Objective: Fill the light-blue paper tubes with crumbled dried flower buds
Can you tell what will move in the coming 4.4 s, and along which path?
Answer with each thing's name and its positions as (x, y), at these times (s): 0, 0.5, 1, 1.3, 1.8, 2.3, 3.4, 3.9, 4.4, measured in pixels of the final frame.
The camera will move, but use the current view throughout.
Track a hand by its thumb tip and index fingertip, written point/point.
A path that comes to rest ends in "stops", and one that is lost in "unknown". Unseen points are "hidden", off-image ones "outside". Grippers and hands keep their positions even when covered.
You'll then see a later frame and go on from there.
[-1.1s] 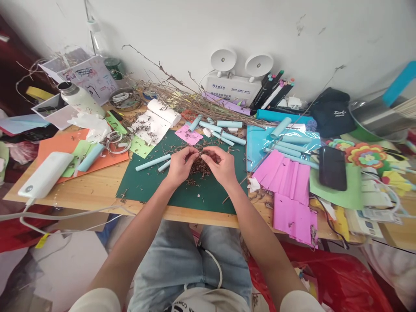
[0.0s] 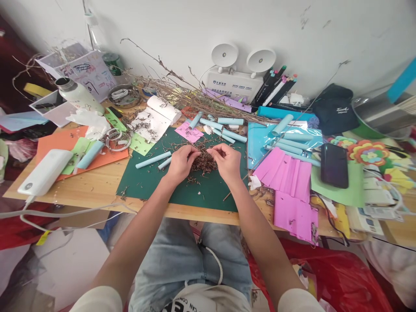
short light-blue paper tube: (165, 163) (172, 160) (190, 147) (191, 148) (197, 150) (198, 151) hidden (185, 153) (185, 153)
crumbled dried flower buds: (203, 162) (198, 161) (200, 161) (200, 161) (200, 161) (200, 161) (201, 161) (196, 158) (196, 157)
left hand: (200, 152)/(199, 155) (173, 164)/(173, 159) (189, 149)/(193, 145) (191, 149)/(195, 145) (195, 153)/(199, 147) (194, 153)/(198, 147) (196, 155)/(200, 150) (208, 143)/(206, 125) (210, 142)/(207, 124)
right hand: (207, 149)/(209, 154) (202, 159)/(200, 152) (208, 152)/(207, 149) (210, 151)/(207, 152) (210, 151)/(207, 150) (214, 150)/(210, 149) (208, 157)/(203, 155) (212, 146)/(200, 132) unknown

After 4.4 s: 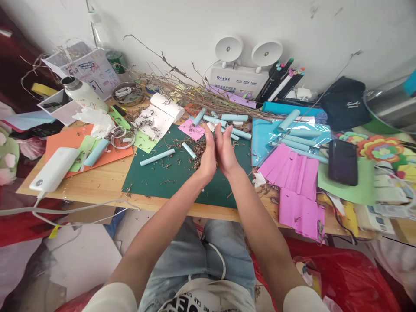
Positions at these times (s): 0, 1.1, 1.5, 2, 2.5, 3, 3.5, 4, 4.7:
short light-blue paper tube: (189, 151) hidden hidden (190, 153) (205, 137) (197, 140) (203, 149) (201, 142) (208, 145)
crumbled dried flower buds: (200, 154) (209, 158) (211, 154) (207, 152) stops
left hand: (213, 139)/(210, 121) (205, 146)/(210, 140) (206, 142)/(213, 137) (187, 154)/(196, 151) (201, 140)/(206, 136) (203, 144)/(206, 139) (207, 148)/(208, 151) (207, 147)/(206, 137) (206, 149)/(213, 139)

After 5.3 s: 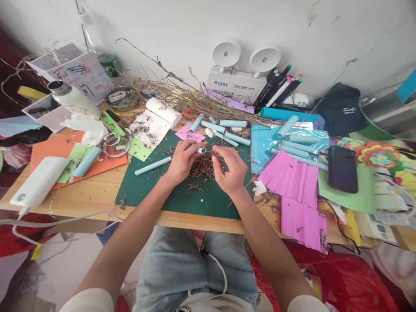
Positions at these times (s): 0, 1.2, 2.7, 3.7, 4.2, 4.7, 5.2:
left hand: (200, 153)/(206, 144) (193, 155)/(197, 151) (194, 155)/(198, 152) stops
right hand: (215, 158)/(209, 149) (212, 156)/(209, 152) (218, 150)/(220, 154) (206, 158)/(203, 159) (203, 161)/(199, 159) (205, 158)/(202, 159) (208, 163)/(200, 157)

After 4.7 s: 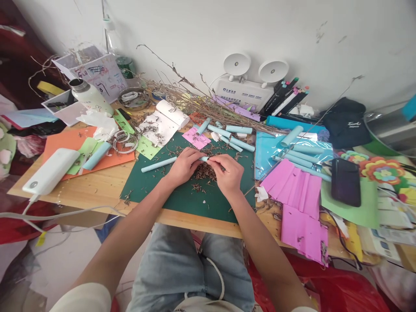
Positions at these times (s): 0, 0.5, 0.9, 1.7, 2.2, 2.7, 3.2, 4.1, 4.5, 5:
right hand: (210, 160)/(207, 161) (213, 165)/(206, 158) (212, 166)/(213, 160) (224, 157)/(220, 155) (224, 155)/(223, 159) (223, 157)/(222, 158) (218, 157)/(212, 156) (214, 161)/(209, 156) (209, 163)/(208, 156) (213, 160)/(207, 160)

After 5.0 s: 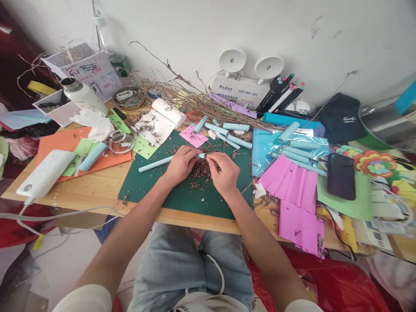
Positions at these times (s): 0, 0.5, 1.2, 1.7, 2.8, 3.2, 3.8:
short light-blue paper tube: (201, 156) (198, 155) (201, 157) (200, 157) (196, 147) (198, 148) (200, 147)
thin wooden stick: (244, 190) (244, 190) (244, 190) (244, 190) (244, 199) (247, 133) (240, 126)
left hand: (198, 158)/(204, 153) (198, 157)/(203, 152) (198, 158)/(204, 154) (199, 159)/(204, 153) (196, 149)/(197, 149) stops
right hand: (211, 158)/(205, 158) (205, 162)/(203, 155) (205, 161)/(203, 160) (206, 159)/(204, 155) (248, 187)/(246, 197) (241, 134)/(236, 140) (230, 128)/(228, 131)

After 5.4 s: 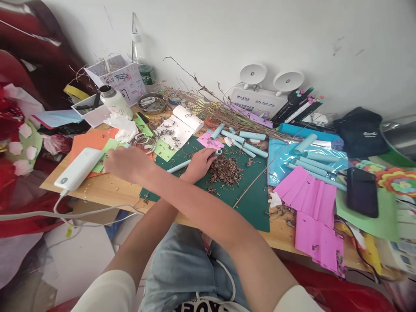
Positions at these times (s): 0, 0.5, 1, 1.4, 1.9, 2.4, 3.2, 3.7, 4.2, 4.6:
long white plastic rod: hidden hidden hidden hidden (200, 112) (270, 151) (243, 174) (259, 160) outside (285, 167)
right hand: (117, 164)/(125, 170) (101, 170)/(105, 174) (99, 168)/(102, 170) (92, 166)/(92, 174) (215, 104)/(211, 93) (304, 140)/(296, 147) (224, 141)/(227, 149) (264, 107)/(256, 126) outside (339, 125)/(318, 140)

